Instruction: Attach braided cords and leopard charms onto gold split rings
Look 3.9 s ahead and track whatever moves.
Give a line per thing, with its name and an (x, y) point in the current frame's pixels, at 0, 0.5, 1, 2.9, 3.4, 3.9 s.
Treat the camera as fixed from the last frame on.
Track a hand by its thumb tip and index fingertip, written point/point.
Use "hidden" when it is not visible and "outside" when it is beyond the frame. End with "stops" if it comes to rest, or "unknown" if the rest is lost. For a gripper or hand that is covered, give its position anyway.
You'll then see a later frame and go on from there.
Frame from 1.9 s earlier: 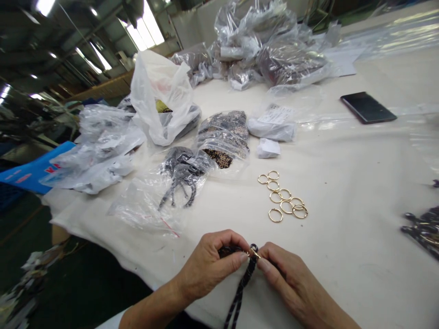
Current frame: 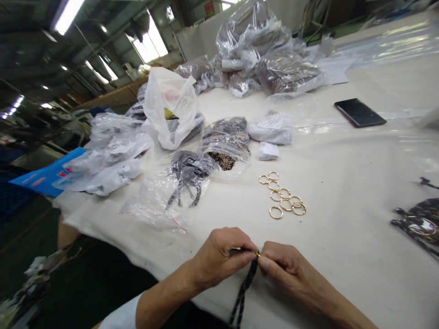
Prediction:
gold split ring: (258, 254) (268, 245) (256, 252) (266, 248) hidden hidden
dark braided cord: (244, 288) (254, 282) (248, 283) (251, 278) hidden hidden
leopard print charm: (237, 251) (232, 242) (235, 254) (247, 243) hidden hidden
left hand: (255, 257)/(259, 257) (244, 247)/(247, 244) (248, 254)/(256, 255) (260, 246)/(269, 247) (268, 221)/(271, 212) (277, 216)/(278, 218)
right hand: (258, 258)/(276, 275) (267, 251)/(278, 274) (256, 257)/(271, 277) (267, 249)/(269, 267) unknown

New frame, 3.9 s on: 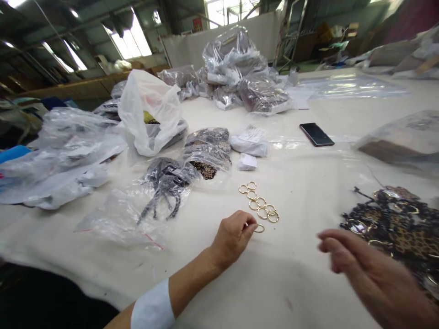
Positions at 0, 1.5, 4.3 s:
gold split ring: (258, 228) (241, 213) hidden
left hand: (254, 225)/(255, 227) (235, 216)/(239, 215) (195, 252)/(194, 258)
right hand: (316, 242)/(307, 235) (262, 231)/(255, 223) unknown

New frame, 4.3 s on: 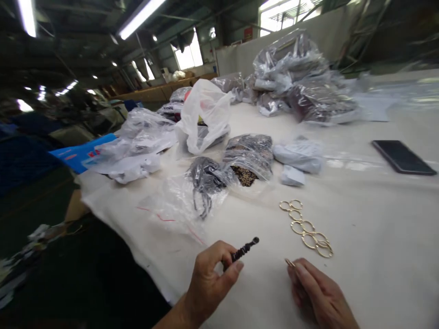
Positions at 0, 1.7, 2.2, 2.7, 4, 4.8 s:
gold split ring: hidden (314, 274) (302, 272) (292, 270) (293, 268) (284, 265)
dark braided cord: (243, 250) (274, 261) (269, 258) (264, 255) (248, 229) (251, 226)
leopard print charm: hidden hidden hidden hidden (272, 276) (269, 267)
left hand: (235, 260)/(234, 266) (300, 275)/(301, 267) (254, 182)/(257, 181) (250, 185)/(255, 181) (295, 268)/(286, 263) (283, 267)/(284, 260)

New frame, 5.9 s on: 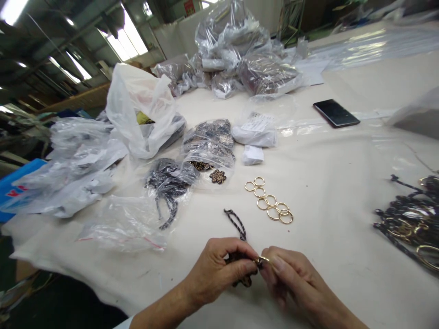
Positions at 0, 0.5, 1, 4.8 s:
gold split ring: (262, 204) (262, 205) (266, 228) (256, 244)
left hand: (257, 265)/(259, 262) (255, 212)/(257, 205) (261, 243)/(267, 239) (146, 223)/(150, 220)

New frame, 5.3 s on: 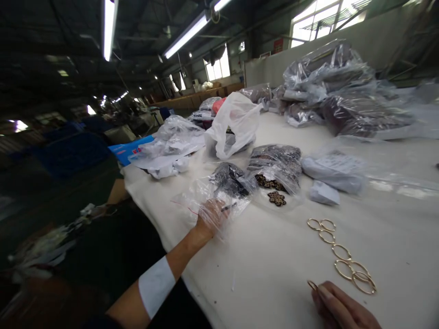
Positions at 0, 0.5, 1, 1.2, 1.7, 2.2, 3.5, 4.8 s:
gold split ring: (318, 288) (316, 288) (313, 288) (314, 288) (315, 288) (320, 282) (327, 285) (320, 298)
dark braided cord: (225, 208) (195, 268) outside (265, 324) (268, 316) (279, 278) hidden (252, 274)
leopard print charm: (276, 198) (276, 198) (276, 198) (276, 198) (276, 198) (276, 198) (308, 298) (302, 304)
left hand: (229, 212)/(227, 209) (209, 243)/(214, 244) (309, 290)/(310, 285) (305, 283)/(310, 287) (307, 286)/(317, 288) (282, 212)/(288, 211) (315, 269)/(307, 271) (316, 281)/(311, 283)

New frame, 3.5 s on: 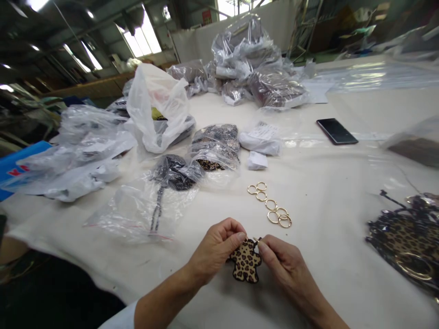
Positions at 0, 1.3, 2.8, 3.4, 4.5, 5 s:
gold split ring: (257, 241) (252, 256) hidden hidden hidden hidden
leopard print charm: (245, 260) (240, 268) hidden hidden hidden hidden
gold split ring: (273, 218) (273, 218) (269, 223) (257, 241) (250, 246) hidden
left hand: (246, 233)/(243, 237) (248, 243)/(246, 246) (265, 220)/(266, 221) (248, 248)/(255, 245) (244, 245)/(248, 248) (163, 259)/(172, 258)
right hand: (259, 244)/(270, 264) (257, 254)/(267, 279) (401, 263)/(393, 242) (258, 234)/(262, 245) (250, 243)/(254, 260) unknown

